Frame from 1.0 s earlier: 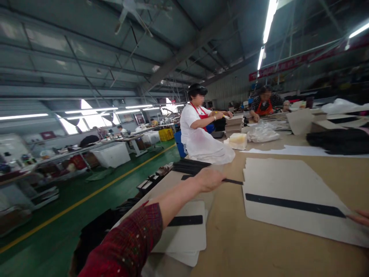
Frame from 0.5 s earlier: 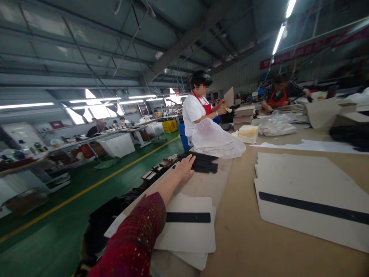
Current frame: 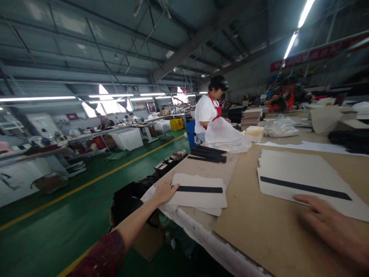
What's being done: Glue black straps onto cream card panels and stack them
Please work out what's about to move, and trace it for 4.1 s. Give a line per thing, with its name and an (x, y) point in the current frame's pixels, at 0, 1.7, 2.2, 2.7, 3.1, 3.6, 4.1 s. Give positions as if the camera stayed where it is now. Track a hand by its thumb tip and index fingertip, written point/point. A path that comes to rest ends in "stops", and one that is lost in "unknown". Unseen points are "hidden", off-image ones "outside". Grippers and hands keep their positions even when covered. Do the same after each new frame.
cream card panel with black strap: (198, 192) (302, 196) (301, 199) (296, 194) (304, 198) stops
right hand: (304, 211)/(295, 200) (351, 202)/(346, 204) (360, 210)/(360, 216) (339, 194)/(345, 192) (334, 184)/(339, 183) (332, 191)/(336, 190) (330, 179)/(332, 177)

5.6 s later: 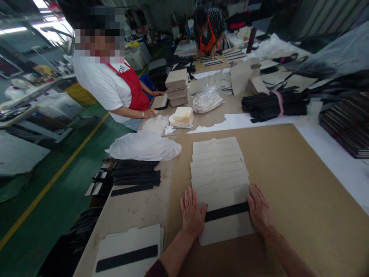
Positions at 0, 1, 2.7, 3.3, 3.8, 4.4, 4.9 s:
cream card panel with black strap: (127, 258) (127, 258) (127, 258) (127, 258) (132, 276) (160, 267) (227, 233)
left hand: (202, 204)/(194, 191) (130, 238)/(120, 226) unknown
right hand: (248, 198)/(248, 186) (218, 225)/(214, 212) (168, 247)/(168, 243) (164, 250)/(162, 243) (162, 253)/(160, 245) (187, 252)/(183, 227) (252, 220)/(248, 202)

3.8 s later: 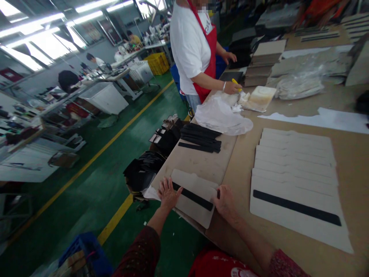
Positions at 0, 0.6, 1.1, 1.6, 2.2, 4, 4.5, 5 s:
cream card panel with black strap: (191, 199) (227, 201) (289, 216) (287, 215) (293, 217) (293, 217) hidden hidden
cream card panel with black strap: hidden (190, 190) (190, 190) (190, 190) (190, 190) (207, 196) (285, 220) (281, 220)
right hand: (215, 197)/(214, 191) (250, 205)/(245, 188) (327, 221)/(323, 205) (334, 220)/(335, 209) (215, 196)/(212, 186) (257, 218)/(241, 204) (331, 236)/(323, 232) (333, 241)/(336, 236)

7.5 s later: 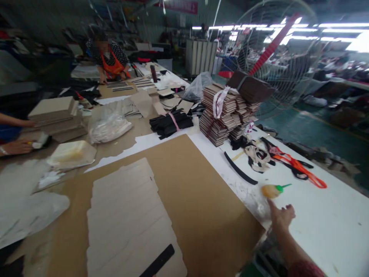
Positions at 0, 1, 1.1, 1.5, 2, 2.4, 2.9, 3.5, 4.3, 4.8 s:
glue bottle with green nozzle: (272, 191) (195, 248) (184, 257) outside outside outside outside outside outside outside

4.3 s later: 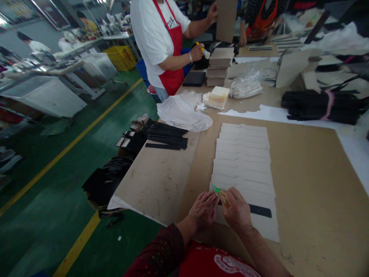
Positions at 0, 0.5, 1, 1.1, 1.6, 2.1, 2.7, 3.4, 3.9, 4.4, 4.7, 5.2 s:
glue bottle with green nozzle: (225, 199) (228, 198) (234, 199) (236, 200) (251, 203) (278, 211) (292, 217) (251, 206) (239, 202) (235, 188) (231, 187) (245, 189)
right hand: (224, 197)/(221, 196) (226, 196)/(225, 199) (232, 197)/(232, 200) (234, 197)/(234, 200) (247, 199)/(248, 202) (273, 207)/(274, 208) (287, 211)/(288, 213) (247, 204)/(247, 203) (235, 198)/(236, 199) (231, 185)/(232, 185) (228, 184)/(228, 185) (239, 186)/(241, 188)

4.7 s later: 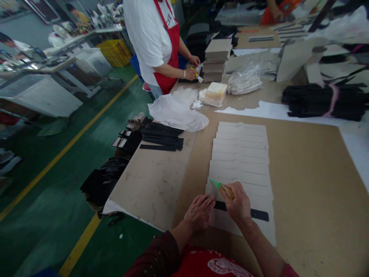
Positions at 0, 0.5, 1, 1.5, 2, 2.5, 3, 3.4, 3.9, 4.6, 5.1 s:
glue bottle with green nozzle: (227, 192) (241, 194) (234, 194) (251, 197) (260, 200) (264, 201) (292, 210) (277, 206) (270, 204) (260, 200) (292, 199)
right hand: (224, 189)/(224, 189) (236, 191)/(237, 192) (229, 191)/(229, 191) (245, 193)/(247, 194) (253, 194)/(255, 196) (261, 197)/(261, 198) (287, 204)/(287, 206) (272, 201)/(273, 202) (265, 200)/(266, 200) (258, 193)/(260, 195) (287, 192)/(292, 195)

